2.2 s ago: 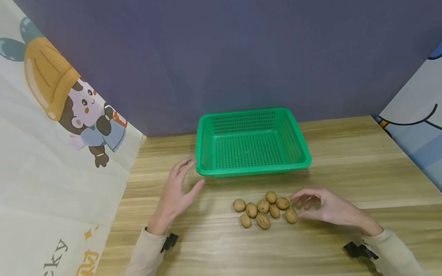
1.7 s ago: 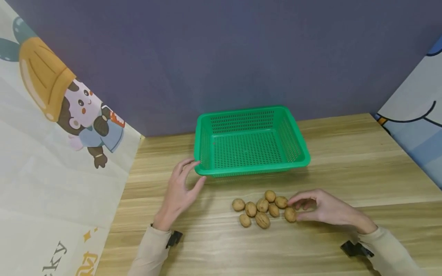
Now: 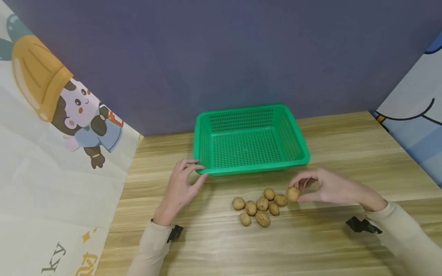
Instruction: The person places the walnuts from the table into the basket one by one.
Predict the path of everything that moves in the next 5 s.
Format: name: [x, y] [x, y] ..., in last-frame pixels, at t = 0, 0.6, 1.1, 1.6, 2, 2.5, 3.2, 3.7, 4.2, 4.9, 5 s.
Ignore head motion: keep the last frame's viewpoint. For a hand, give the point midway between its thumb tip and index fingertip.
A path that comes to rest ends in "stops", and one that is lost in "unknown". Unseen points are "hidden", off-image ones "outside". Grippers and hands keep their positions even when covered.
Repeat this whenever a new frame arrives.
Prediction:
brown walnut: [293, 194] [288, 157] [277, 128] [258, 115] [254, 119] [255, 133] [256, 135] [255, 143] stops
right hand: [296, 197] [293, 158] [282, 128] [261, 115] [257, 118] [257, 132] [258, 134] [260, 125] [272, 126] [273, 197] [274, 202]

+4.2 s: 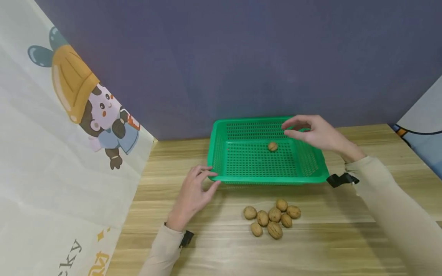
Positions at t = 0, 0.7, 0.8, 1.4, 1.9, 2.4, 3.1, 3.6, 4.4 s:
brown walnut: [294, 212] [294, 212] [294, 212] [294, 212] [292, 217] [292, 218] [294, 212] [294, 194] [276, 144]
right hand: [287, 131] [289, 202] [289, 207] [295, 215] [297, 218] [297, 220] [300, 213] [301, 191] [282, 141]

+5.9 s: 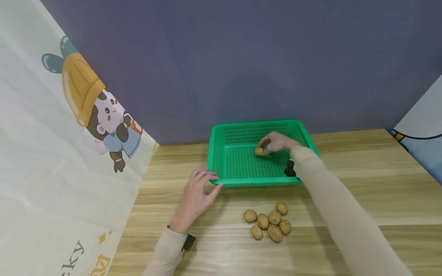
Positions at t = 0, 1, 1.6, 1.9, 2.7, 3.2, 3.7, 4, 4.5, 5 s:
brown walnut: [282, 209] [282, 209] [282, 209] [282, 209] [281, 208] [281, 207] [283, 203] [282, 199] [278, 168] [267, 134]
right hand: [263, 150] [267, 139] [275, 170] [272, 196] [283, 210] [283, 210] [286, 206] [285, 201] [282, 170] [271, 134]

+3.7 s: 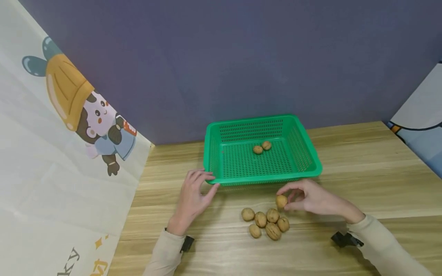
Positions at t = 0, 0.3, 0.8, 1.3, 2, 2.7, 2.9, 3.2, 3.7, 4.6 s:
brown walnut: [281, 201] [280, 197] [275, 166] [263, 132] [257, 130] [260, 141] stops
right hand: [284, 204] [283, 199] [278, 167] [266, 132] [261, 128] [263, 140] [263, 140] [263, 140] [264, 127] [284, 198]

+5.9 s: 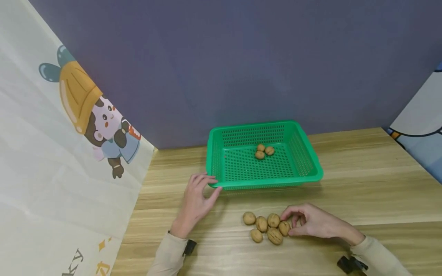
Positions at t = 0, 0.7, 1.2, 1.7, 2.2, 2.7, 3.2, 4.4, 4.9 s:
brown walnut: [285, 228] [286, 211] [286, 161] [261, 132] [253, 139] [254, 148] stops
right hand: [288, 230] [292, 213] [292, 162] [265, 132] [256, 138] [257, 146] [256, 149] [266, 180] [275, 213]

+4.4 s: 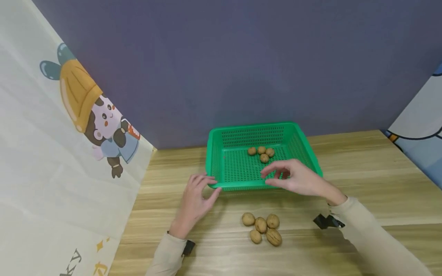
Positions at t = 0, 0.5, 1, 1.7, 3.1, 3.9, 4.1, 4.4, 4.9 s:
brown walnut: [273, 222] [273, 222] [273, 222] [274, 221] [262, 154] [253, 147] [253, 152] [252, 154] [255, 157]
right hand: [267, 181] [275, 214] [276, 220] [276, 223] [266, 153] [255, 145] [255, 149] [254, 152] [257, 149]

